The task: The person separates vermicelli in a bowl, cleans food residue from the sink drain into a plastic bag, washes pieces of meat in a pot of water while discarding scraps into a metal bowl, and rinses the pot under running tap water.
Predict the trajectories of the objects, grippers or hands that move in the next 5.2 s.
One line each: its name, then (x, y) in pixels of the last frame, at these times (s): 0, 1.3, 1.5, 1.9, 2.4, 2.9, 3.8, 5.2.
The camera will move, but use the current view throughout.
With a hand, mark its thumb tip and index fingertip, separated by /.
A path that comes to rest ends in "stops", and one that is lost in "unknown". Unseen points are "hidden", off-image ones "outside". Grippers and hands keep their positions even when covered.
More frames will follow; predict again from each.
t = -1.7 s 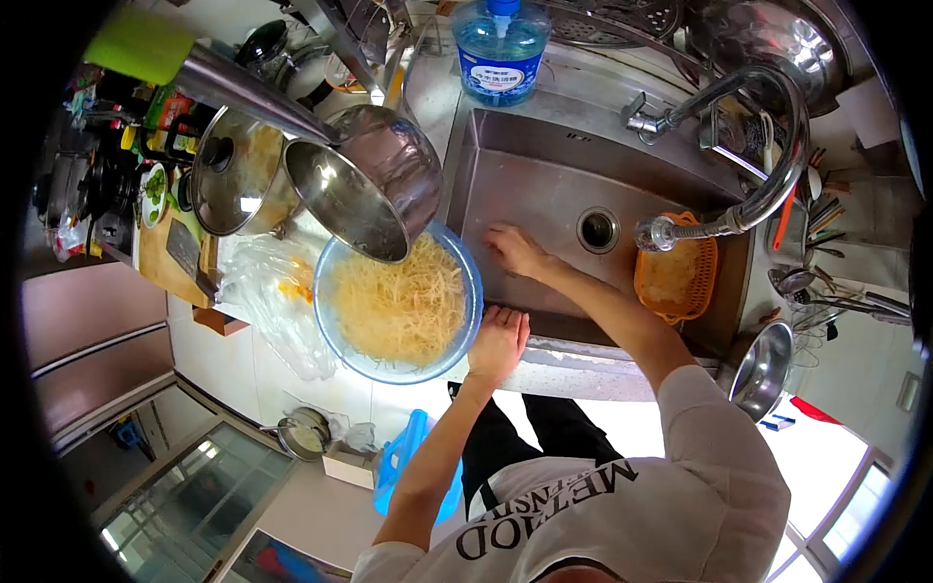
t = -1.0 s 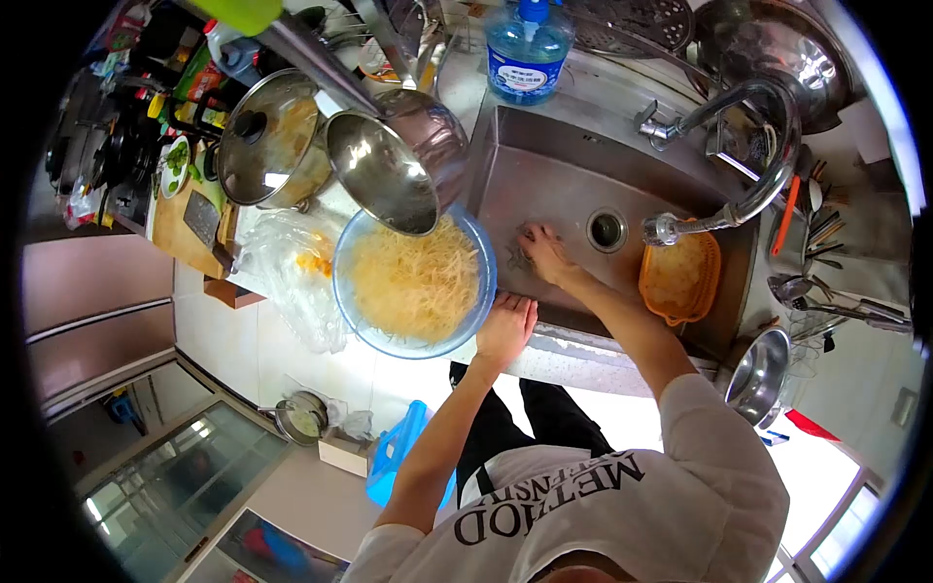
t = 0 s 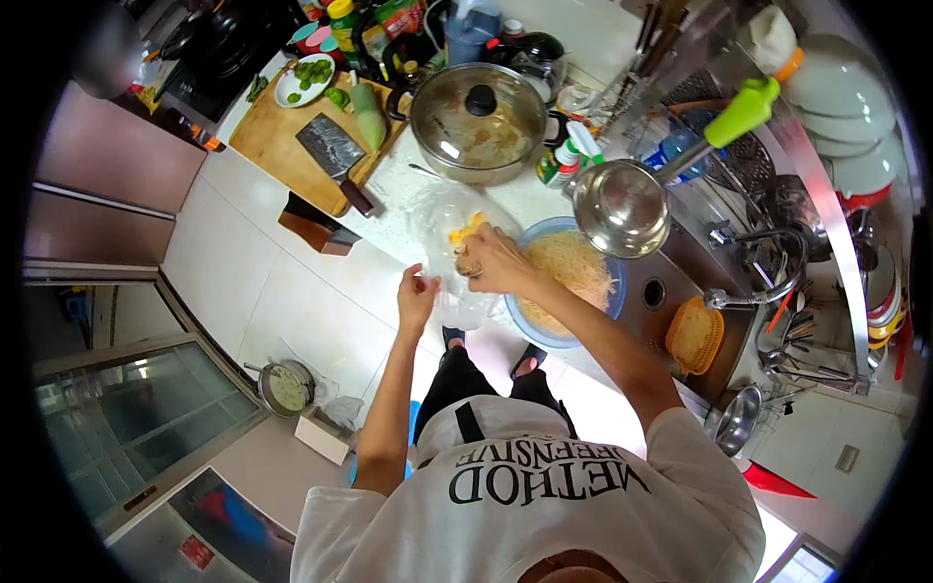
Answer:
metal sink drain strainer: (468, 261) (438, 219) (456, 255) (466, 254) (497, 258) (444, 245) (487, 251) (652, 294)
clear plastic bag with food scraps: (455, 251) (437, 242) (445, 233) (444, 233) (440, 242) (445, 244) stops
left hand: (436, 280)/(421, 267) (414, 253)/(409, 234) (413, 255)/(411, 234) (417, 260)/(413, 239) (430, 268)/(414, 233) (422, 281)/(406, 261) (437, 272)/(419, 253) (514, 350)/(499, 317)
right hand: (478, 279)/(467, 241) (429, 240)/(430, 190) (456, 273)/(449, 238) (454, 269)/(461, 232) (523, 244)/(500, 216) (448, 278)/(441, 252) (480, 269)/(493, 230) (625, 316)/(626, 306)

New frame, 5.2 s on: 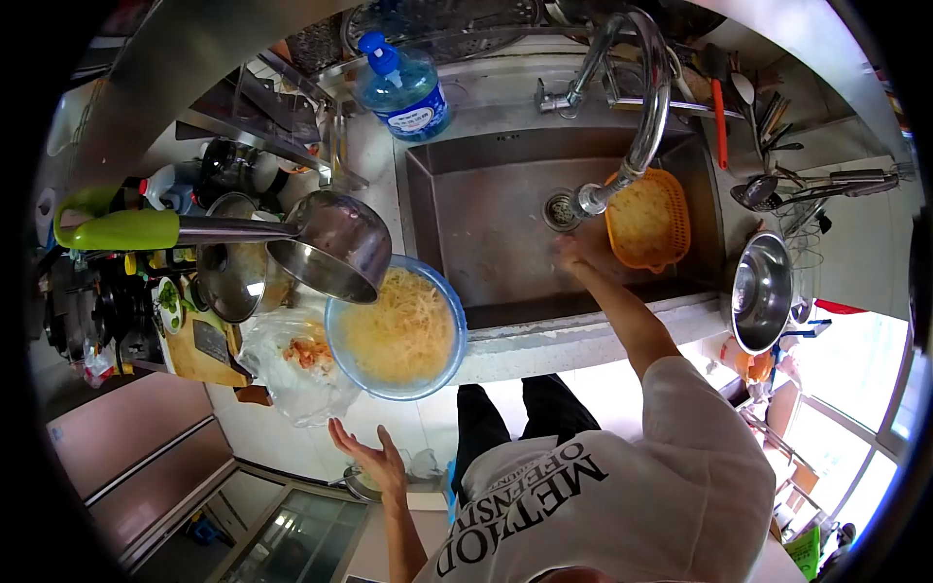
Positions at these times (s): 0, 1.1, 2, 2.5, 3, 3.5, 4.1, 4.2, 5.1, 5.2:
left hand: (379, 430)/(336, 421) (374, 425)/(336, 411) (372, 423)/(339, 410) (369, 426)/(335, 413) (341, 433)/(305, 422) (314, 430)/(290, 416) (353, 428)/(345, 416) (338, 436)/(324, 423) (271, 373)/(266, 365) (252, 384)/(249, 378)
right hand: (551, 253)/(548, 240) (508, 276)/(506, 269) (539, 245)/(531, 240) (543, 286)/(544, 288) (535, 313)/(530, 313) (525, 326)/(536, 319) (299, 389)/(284, 375) (300, 383)/(282, 369) (316, 404)/(336, 392) (317, 407)/(337, 402)

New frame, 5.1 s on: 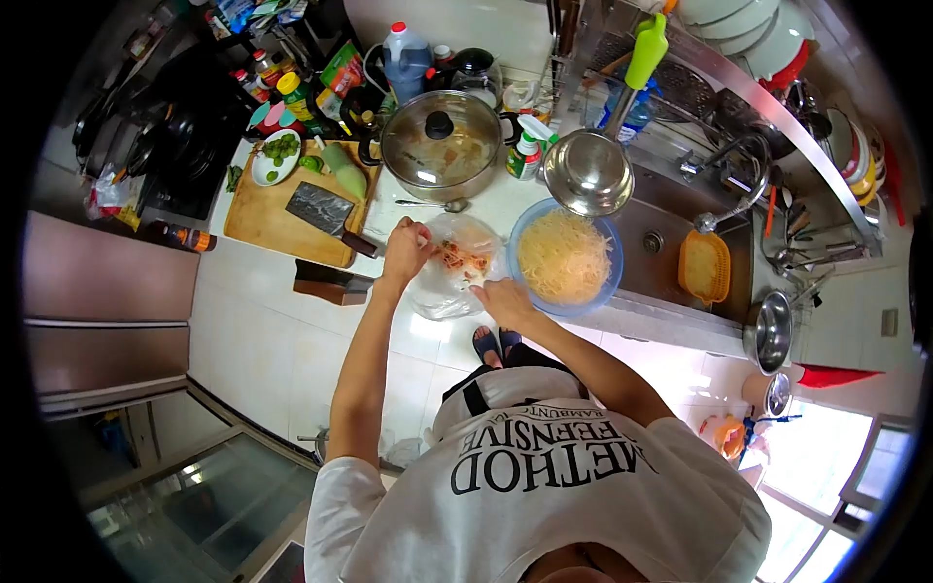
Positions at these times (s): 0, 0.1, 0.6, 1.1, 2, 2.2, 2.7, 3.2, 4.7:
clear plastic bag with food scraps: (456, 265) (458, 268) (367, 325) (282, 286) (296, 276) (286, 263) (318, 284) (321, 286) (347, 237)
glass pot lid with black knob: (440, 140) (440, 140) (440, 140) (440, 140) (440, 140) (440, 140) (440, 140) (440, 140) (416, 257)
left hand: (429, 249)/(428, 239) (415, 245)/(419, 236) (288, 324)/(292, 315) (241, 291)/(243, 280) (265, 273)/(270, 264) (263, 270)/(262, 252) (297, 295)/(292, 256) (294, 285)/(296, 267) (347, 248)/(347, 242)
right hand: (471, 292)/(487, 292) (482, 291)/(501, 294) (430, 306)/(411, 290) (336, 299)/(321, 282) (346, 283)/(339, 267) (327, 288)/(327, 266) (361, 304)/(370, 280) (386, 290)/(394, 283) (405, 233)/(415, 225)

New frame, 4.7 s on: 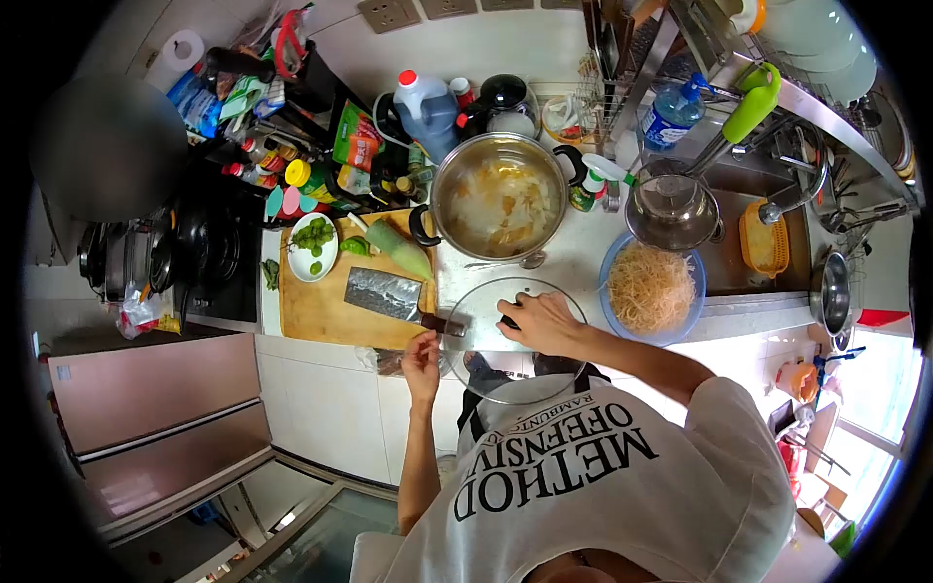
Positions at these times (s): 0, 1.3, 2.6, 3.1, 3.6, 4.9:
glass pot lid with black knob: (515, 338) (553, 302) stops
left hand: (436, 343)/(434, 335) (502, 217)/(507, 191) (526, 221)/(528, 196) (495, 214)/(493, 208) (503, 253)/(530, 223) (527, 218)/(526, 208)
right hand: (504, 327)/(510, 313) (543, 315)/(548, 293) stops

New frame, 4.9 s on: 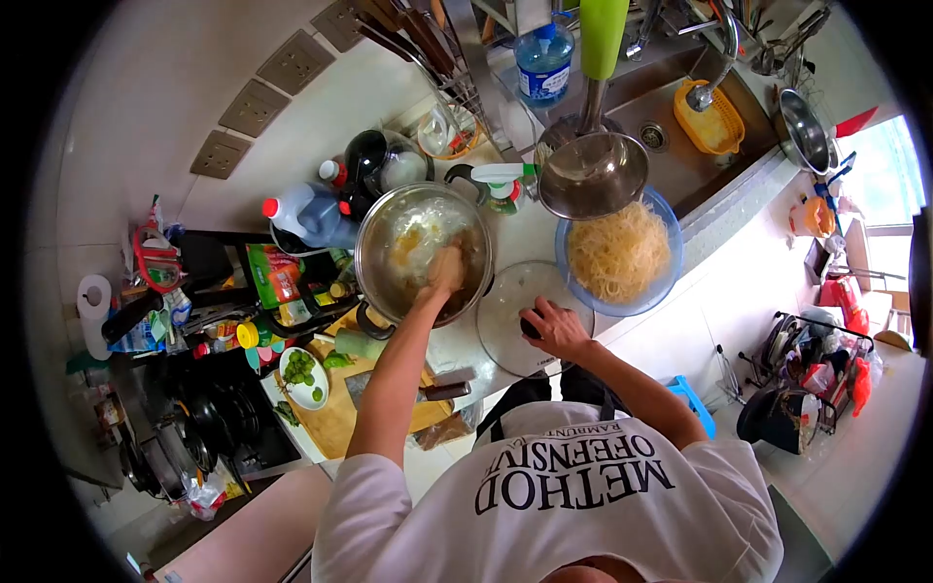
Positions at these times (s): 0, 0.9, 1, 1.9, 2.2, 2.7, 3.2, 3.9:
steel pot with black handles: (424, 255) (424, 255) (424, 255) (425, 254) (425, 255) (426, 257) (422, 296) (536, 354)
left hand: (463, 251)/(458, 241) (450, 245)/(434, 226) (463, 241)/(446, 216) (427, 282)/(424, 254) (415, 299)/(416, 276) (329, 324)/(379, 282) (279, 582)/outside (541, 351)/(523, 302)
right hand: (527, 336)/(526, 314) (530, 339)/(526, 315) (531, 340)/(526, 315) (476, 274)/(491, 255) (470, 276)/(477, 248) (473, 274)/(477, 248) (482, 318)/(476, 303) (621, 388)/(618, 332)

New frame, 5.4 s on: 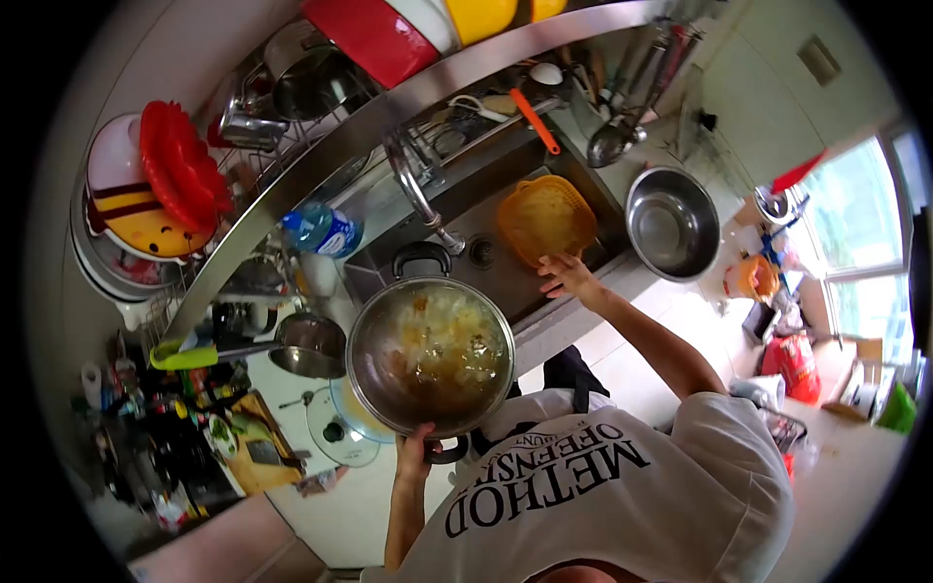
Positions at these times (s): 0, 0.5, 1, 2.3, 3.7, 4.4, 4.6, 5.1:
steel pot with black handles: (430, 357) (426, 342) (415, 328) (405, 326) (406, 323) (406, 322) (402, 320) (399, 318)
left hand: (430, 421)/(426, 420) (454, 406)/(428, 398) (445, 388)/(415, 384) (446, 381)/(385, 401) (455, 380)/(383, 400) (459, 381)/(382, 400) stops
right hand: (546, 258)/(540, 260) (494, 277)/(478, 271) (471, 284)/(460, 271) (443, 295)/(445, 269) (436, 305)/(445, 268) (433, 305)/(444, 269) stops

